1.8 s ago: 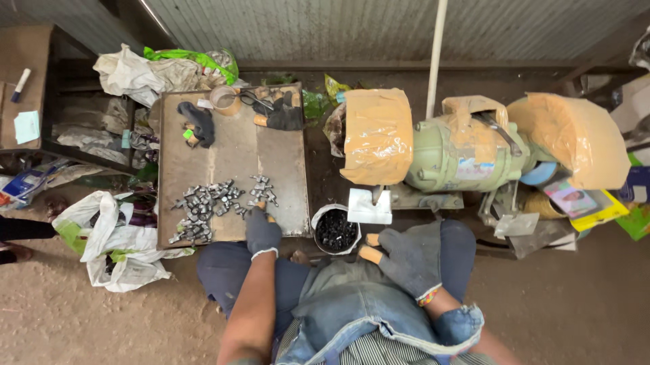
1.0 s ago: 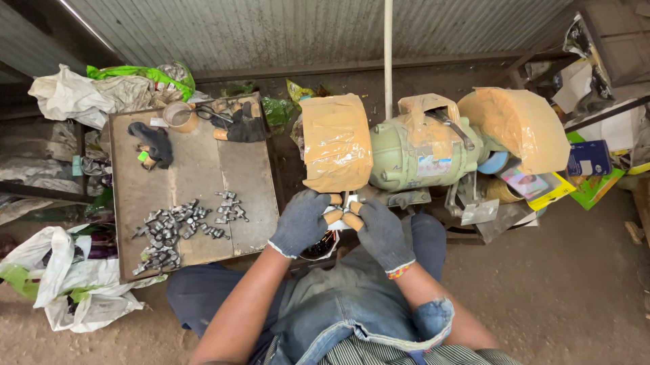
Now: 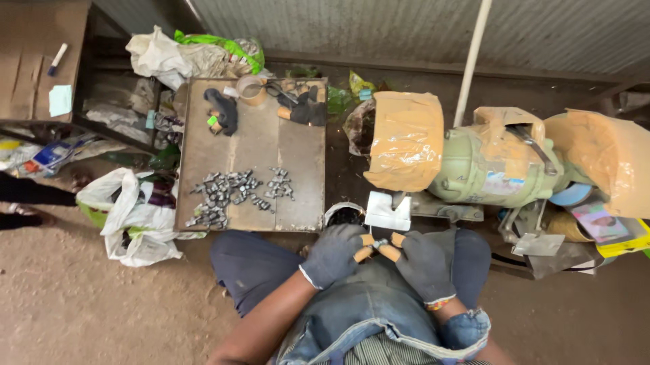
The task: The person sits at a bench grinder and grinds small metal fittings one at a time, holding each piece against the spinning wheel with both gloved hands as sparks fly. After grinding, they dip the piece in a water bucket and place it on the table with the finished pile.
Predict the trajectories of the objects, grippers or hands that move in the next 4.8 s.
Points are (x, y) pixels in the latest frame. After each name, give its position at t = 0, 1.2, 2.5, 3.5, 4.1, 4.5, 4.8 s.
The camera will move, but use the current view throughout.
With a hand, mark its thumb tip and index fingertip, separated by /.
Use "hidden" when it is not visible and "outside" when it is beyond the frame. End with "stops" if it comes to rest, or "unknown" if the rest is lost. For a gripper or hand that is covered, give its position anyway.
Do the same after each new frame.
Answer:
small metal fitting: hidden (270, 214) (270, 214) (398, 212) (386, 207) (370, 246) hidden
left hand: (368, 247)/(369, 232) (387, 223)/(380, 200) (324, 230)/(325, 215) (390, 212)/(390, 200) (374, 212)/(373, 201) (358, 245)/(358, 232) (291, 198)/(289, 175)
right hand: (383, 251)/(392, 240) (399, 229)/(407, 217) (382, 255)/(390, 248) (398, 220)/(406, 208) (384, 216)/(398, 208) (386, 254)/(397, 234) (389, 265)/(398, 248)

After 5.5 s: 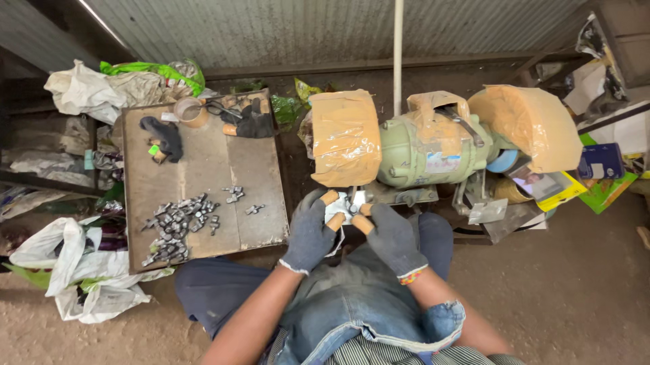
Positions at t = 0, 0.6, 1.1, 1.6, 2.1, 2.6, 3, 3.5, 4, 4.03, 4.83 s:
small metal fitting: (352, 209) (350, 202) (340, 203) hidden hidden hidden hidden hidden hidden hidden hidden
small metal fitting: (254, 210) (254, 210) (254, 210) (251, 210) (340, 231) (351, 204) (347, 203) (348, 229) hidden hidden hidden
small metal fitting: hidden hidden hidden hidden (236, 191) (236, 191) (236, 191) (236, 191) (229, 184) (233, 184) (289, 211)
left hand: (341, 215)/(332, 194) (342, 208)/(342, 196) (333, 210)/(331, 200) (282, 222)/(282, 202) (334, 239)/(334, 221) (346, 209)/(345, 195) (338, 208)/(336, 200) (337, 242)/(335, 228) (252, 203)/(253, 185) (254, 206)/(256, 189) (250, 188)/(245, 166)
right hand: (356, 220)/(364, 208) (351, 214)/(352, 200) (342, 212)/(354, 200) (351, 257)/(350, 247) (341, 249)/(347, 233) (350, 213)/(356, 201) (345, 212)/(351, 197) (347, 237)/(357, 223) (350, 254)/(355, 244) (349, 255)/(355, 245) (367, 255)/(368, 245)

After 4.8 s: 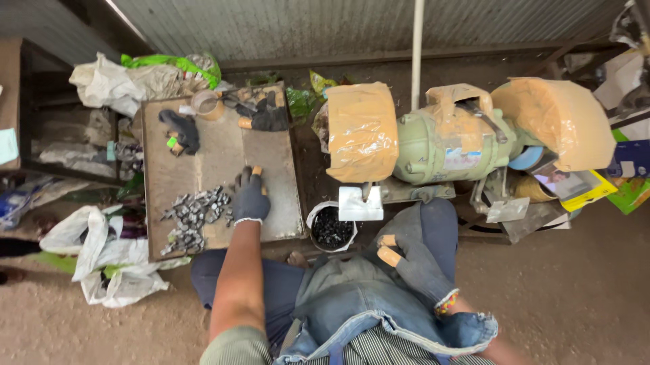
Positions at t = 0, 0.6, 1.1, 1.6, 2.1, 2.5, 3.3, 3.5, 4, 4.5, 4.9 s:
small metal fitting: (304, 207) (356, 234) (368, 195) (360, 194) (354, 237) hidden hidden hidden hidden hidden hidden
small metal fitting: hidden hidden hidden hidden hidden hidden (345, 213) (363, 207) (366, 198) (356, 197) (352, 235)
left hand: (266, 183)/(260, 160) (348, 245)/(348, 220) (361, 201)/(360, 187) (348, 202)/(347, 193) (344, 246)/(344, 236) (221, 197)/(203, 177) (335, 238)/(339, 206) (349, 221)/(344, 193) (357, 204)/(354, 193) (348, 203)/(345, 195) (341, 239)/(336, 224)
right hand: (382, 252)/(383, 242) (360, 242)/(349, 237) (367, 208)/(373, 196) (359, 205)/(364, 193) (362, 242)/(371, 231) (368, 250)/(373, 240) (338, 239)/(347, 224) (368, 219)/(372, 204) (367, 208)/(370, 193) (357, 205)/(365, 196) (362, 241)/(370, 232)

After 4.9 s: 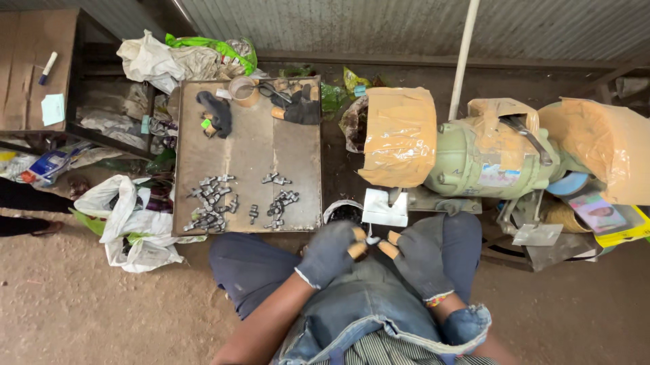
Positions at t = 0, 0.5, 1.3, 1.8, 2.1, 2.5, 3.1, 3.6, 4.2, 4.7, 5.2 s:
small metal fitting: hidden (282, 211) (392, 206) (384, 203) (383, 222) hidden hidden hidden hidden hidden hidden
small metal fitting: hidden hidden hidden hidden hidden hidden hidden hidden hidden (292, 192) (387, 217)
left hand: (361, 243)/(358, 228) (286, 205)/(281, 196) (379, 209)/(378, 199) (374, 209)/(375, 198) (372, 235)/(368, 223) (285, 206)/(273, 195) (380, 219)/(370, 196) (379, 211)/(381, 199) (372, 227)/(372, 217) (292, 202)/(304, 186) (381, 234)/(372, 204)
right hand: (382, 249)/(392, 240) (376, 253)/(385, 244) (391, 215)/(397, 200) (383, 212)/(392, 200) (382, 232)/(396, 222) (378, 257)/(386, 247) (393, 226)/(400, 213) (390, 214)/(395, 198) (382, 223)/(394, 218) (379, 255)/(387, 247) (387, 236)/(395, 218)

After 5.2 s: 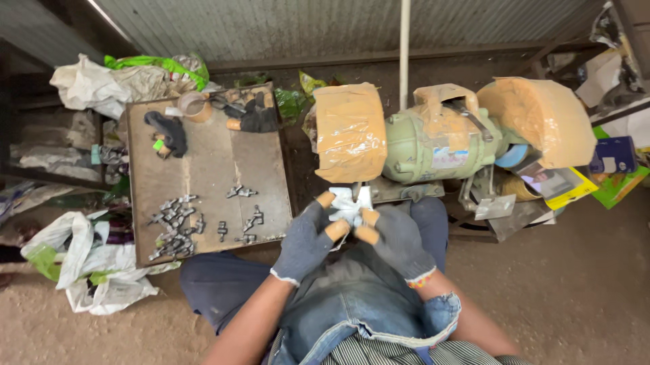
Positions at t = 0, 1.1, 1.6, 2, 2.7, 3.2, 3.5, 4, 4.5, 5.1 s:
small metal fitting: (351, 212) (342, 202) hidden hidden hidden hidden hidden hidden hidden hidden
small metal fitting: hidden hidden hidden (337, 237) (356, 201) (341, 200) (344, 237) hidden hidden hidden
small metal fitting: (222, 230) (222, 230) (222, 230) (222, 230) (222, 230) (222, 230) (222, 230) (285, 217) (355, 201) (352, 199)
left hand: (347, 229)/(335, 201) (337, 211)/(331, 202) (260, 220)/(254, 206) (331, 235)/(328, 210) (348, 207)/(348, 196) (336, 208)/(335, 197) (332, 241)/(329, 232) (286, 219)/(274, 199) (351, 205)/(345, 189) (340, 204)/(336, 195)
right hand: (355, 230)/(360, 211) (348, 208)/(358, 197) (354, 248)/(361, 236) (349, 245)/(343, 235) (357, 208)/(358, 193) (347, 205)/(356, 196) (356, 241)/(363, 229) (346, 260)/(348, 231) (360, 213)/(364, 199) (350, 205)/(355, 192)

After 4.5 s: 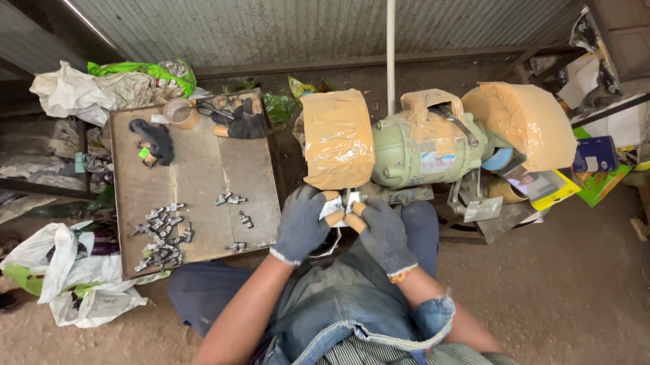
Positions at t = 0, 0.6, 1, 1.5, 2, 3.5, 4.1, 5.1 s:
small metal fitting: (344, 208) (340, 205) (342, 231) hidden hidden hidden hidden hidden
small metal fitting: (237, 246) (237, 246) (237, 246) (240, 244) (335, 216) hidden hidden hidden
small metal fitting: (246, 219) (246, 219) (246, 219) (246, 219) (246, 219) hidden (343, 214) (332, 209)
left hand: (340, 213)/(333, 196) (329, 211)/(325, 202) (333, 246)/(331, 234) (247, 245)/(249, 227) (329, 228)/(319, 201) (266, 214)/(238, 209) (335, 228)/(328, 204) (325, 218)/(323, 208)
right hand: (349, 220)/(353, 206) (339, 212)/(344, 198) (342, 237)/(354, 230) (348, 256)/(352, 245) (345, 236)/(348, 218) (348, 256)/(354, 245) (350, 230)/(352, 219) (338, 214)/(347, 203)

